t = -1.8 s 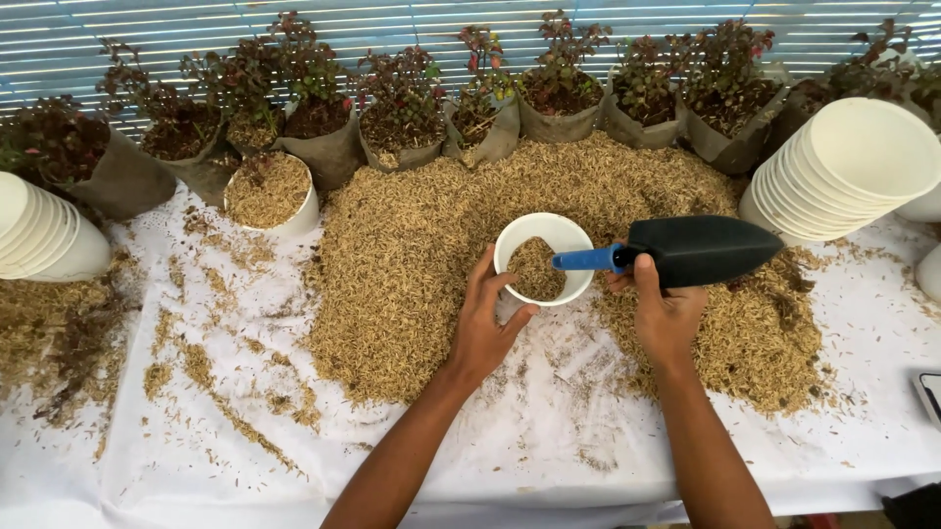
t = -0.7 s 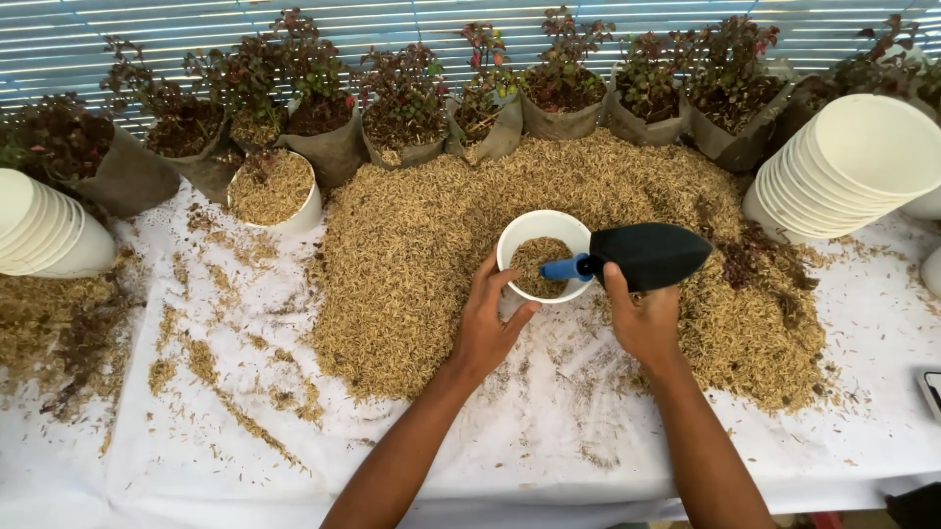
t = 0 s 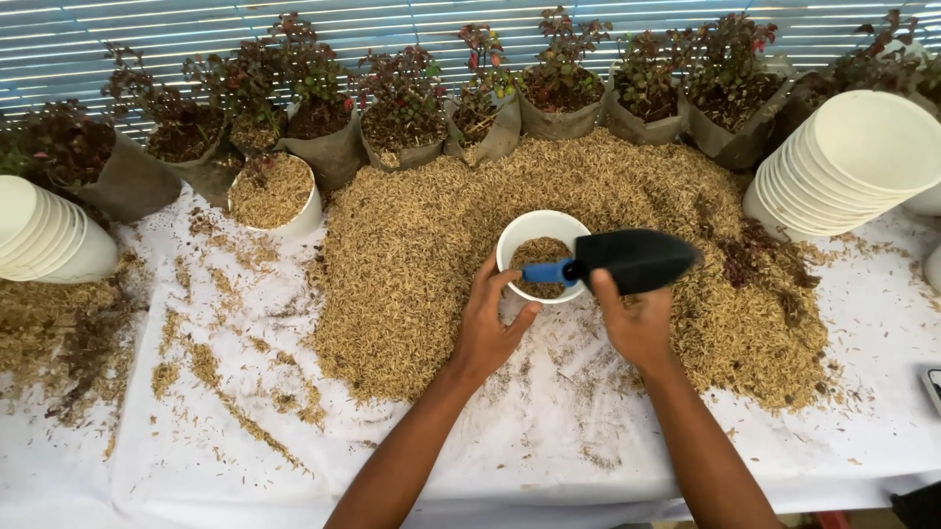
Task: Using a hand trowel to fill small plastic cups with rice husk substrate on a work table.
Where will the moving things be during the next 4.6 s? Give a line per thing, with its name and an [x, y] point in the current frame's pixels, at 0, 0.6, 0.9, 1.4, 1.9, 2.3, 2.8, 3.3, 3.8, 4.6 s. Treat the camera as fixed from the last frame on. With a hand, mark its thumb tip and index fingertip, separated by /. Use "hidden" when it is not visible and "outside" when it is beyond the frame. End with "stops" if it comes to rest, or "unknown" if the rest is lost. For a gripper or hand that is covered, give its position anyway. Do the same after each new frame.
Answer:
black hand trowel with blue handle: [617, 263] [623, 256] [612, 258] [626, 251] [606, 258] [631, 251] [643, 253] [638, 247] [634, 247] [628, 252]
right hand: [592, 273]/[586, 262] [599, 262]/[597, 252] [590, 260]/[583, 251] [603, 262]/[596, 250] [590, 274]/[578, 267] [611, 268]/[608, 250] [632, 271]/[638, 243] [627, 263]/[635, 235] [626, 263]/[606, 267] [619, 271]/[605, 267]

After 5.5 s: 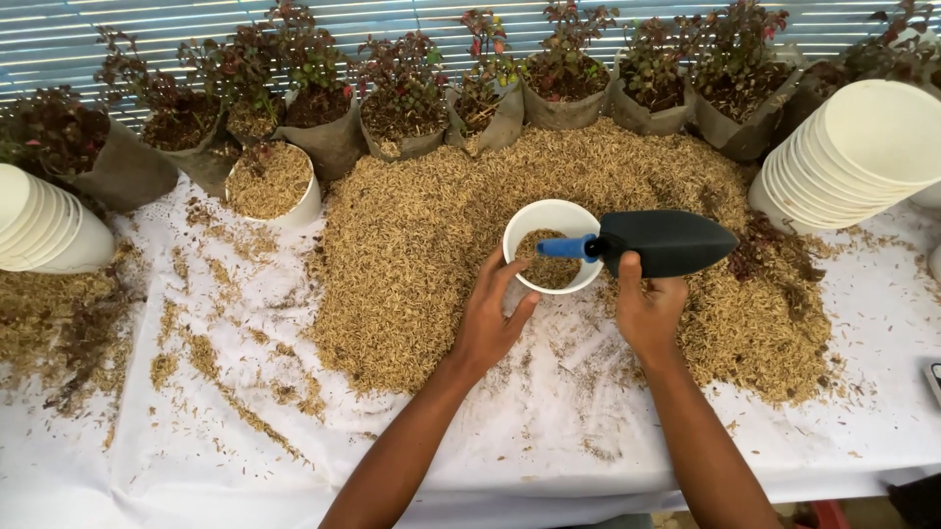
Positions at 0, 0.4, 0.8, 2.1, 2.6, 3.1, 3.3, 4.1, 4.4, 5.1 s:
black hand trowel with blue handle: [644, 242] [617, 249] [628, 247] [628, 245] [604, 255] [634, 251] [640, 251] [632, 247] stops
right hand: [632, 261]/[620, 252] [601, 263]/[595, 254] [616, 262]/[607, 252] [622, 265]/[607, 264] [591, 262]/[584, 256] [619, 269]/[625, 249] [627, 270]/[633, 250] [618, 263]/[605, 272] [613, 262]/[600, 258] [605, 261]/[599, 251]

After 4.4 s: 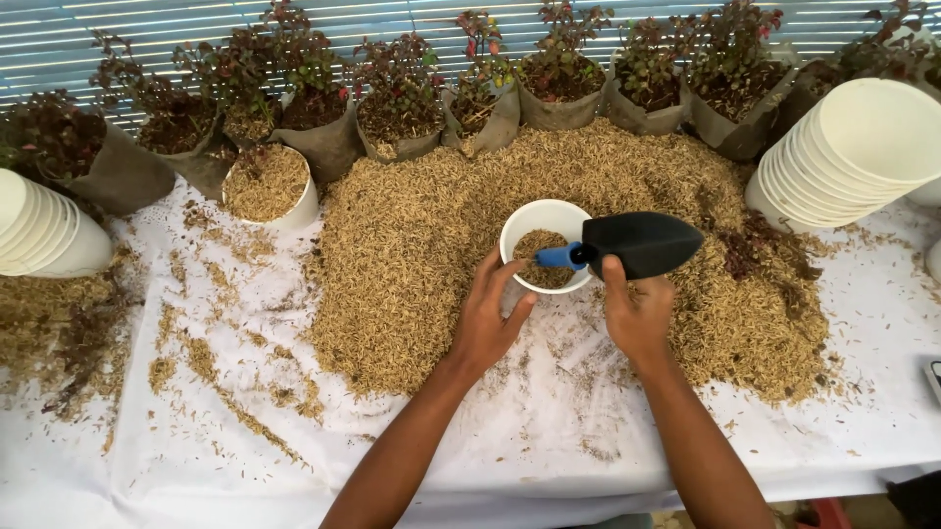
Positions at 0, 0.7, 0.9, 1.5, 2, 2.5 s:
black hand trowel with blue handle: [625, 245] [622, 247] [616, 245] [605, 251] [627, 244] [609, 248]
right hand: [608, 262]/[595, 258] [599, 261]/[594, 251] [592, 256]/[592, 239] [586, 266]/[576, 262] [620, 259]/[607, 246] [596, 269]/[587, 282]

